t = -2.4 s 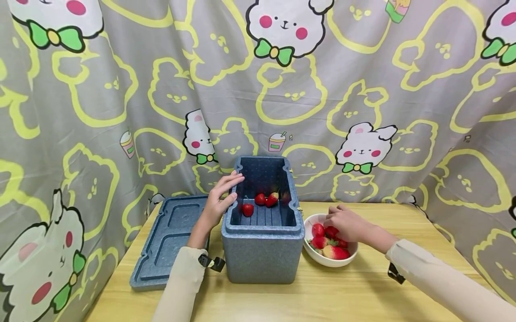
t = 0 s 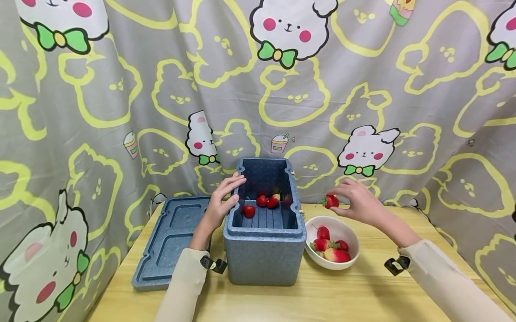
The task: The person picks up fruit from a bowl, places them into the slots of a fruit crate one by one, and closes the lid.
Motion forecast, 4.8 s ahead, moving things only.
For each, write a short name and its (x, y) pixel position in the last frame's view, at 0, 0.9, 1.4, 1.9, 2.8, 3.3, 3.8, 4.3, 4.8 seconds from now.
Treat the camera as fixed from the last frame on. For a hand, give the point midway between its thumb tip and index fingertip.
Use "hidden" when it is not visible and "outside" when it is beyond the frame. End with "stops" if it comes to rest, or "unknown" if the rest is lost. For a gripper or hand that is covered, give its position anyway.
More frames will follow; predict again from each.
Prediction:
red strawberry with green leaves: (331, 201) (321, 170) (298, 169) (280, 180) (271, 194) (248, 220) stops
right hand: (332, 204) (322, 174) (297, 171) (278, 182) (269, 194) (272, 194) (292, 191) (319, 199) (326, 221)

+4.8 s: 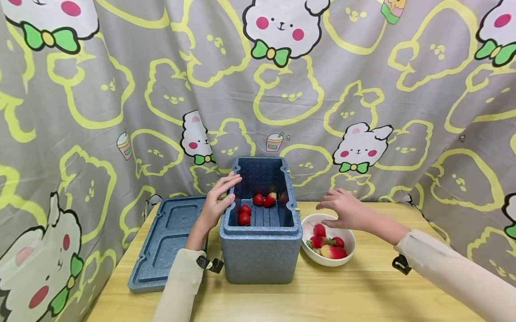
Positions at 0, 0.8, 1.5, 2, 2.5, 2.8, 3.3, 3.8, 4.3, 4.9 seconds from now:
red and yellow pear: (333, 252) (334, 251) (335, 240) (338, 240) (333, 235) (328, 228) (325, 211) (322, 190) (301, 175) (277, 175)
right hand: (321, 218) (325, 246) (336, 247) (341, 247) (333, 241) (327, 234) (323, 217) (318, 194) (299, 179) (274, 179)

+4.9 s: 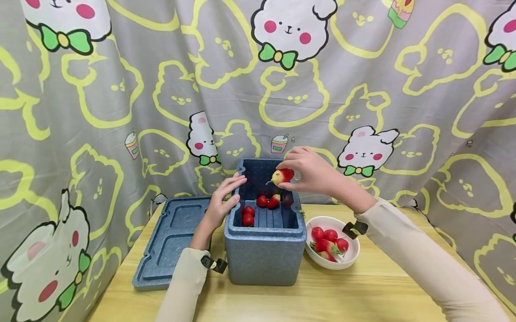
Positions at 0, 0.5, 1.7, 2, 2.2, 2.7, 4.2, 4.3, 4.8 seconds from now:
red and yellow pear: (282, 176) (272, 186) (260, 222) stops
right hand: (279, 180) (270, 191) (275, 193) (285, 191) (297, 190) (316, 208) (318, 235) stops

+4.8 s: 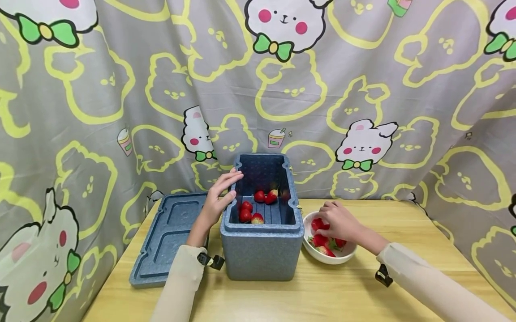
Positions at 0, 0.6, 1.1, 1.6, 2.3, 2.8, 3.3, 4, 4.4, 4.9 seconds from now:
small red apple with stem: (318, 224) (323, 214) (324, 198) (317, 178) (290, 163) (275, 179) (273, 189) hidden hidden hidden
right hand: (317, 228) (324, 217) (325, 201) (319, 181) (292, 166) (275, 182) (272, 194) (271, 191) (282, 187) (312, 192)

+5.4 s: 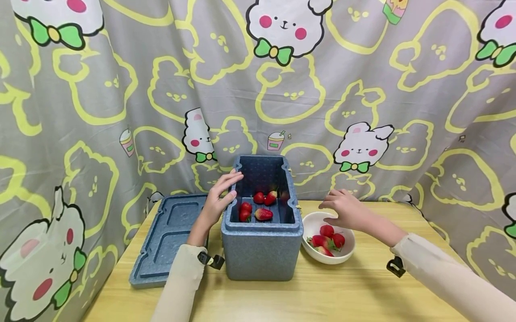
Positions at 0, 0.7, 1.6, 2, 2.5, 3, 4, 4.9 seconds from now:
plump red strawberry: (327, 231) (327, 231) (325, 229) (322, 228) (317, 223) (317, 211) (300, 168) (267, 184)
right hand: (324, 216) (326, 231) (326, 233) (322, 231) (317, 226) (318, 215) (302, 171) (268, 189)

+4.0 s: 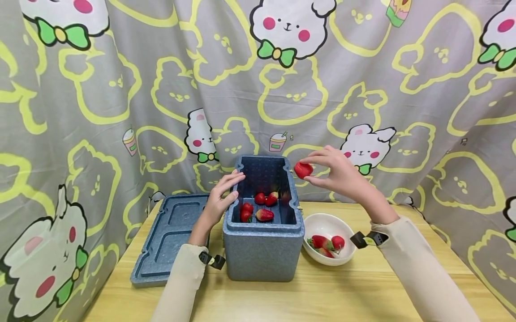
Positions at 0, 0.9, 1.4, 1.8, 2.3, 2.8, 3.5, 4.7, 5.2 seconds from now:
plump red strawberry: (303, 169) (271, 185) (271, 191) hidden hidden hidden hidden hidden hidden
small red strawberry: (338, 242) (338, 242) (338, 242) (338, 242) (338, 242) (338, 242) (338, 242) (334, 237) (330, 234)
right hand: (304, 172) (270, 190) (271, 192) (273, 191) (292, 186) (316, 201) (331, 232) (339, 245) (334, 238)

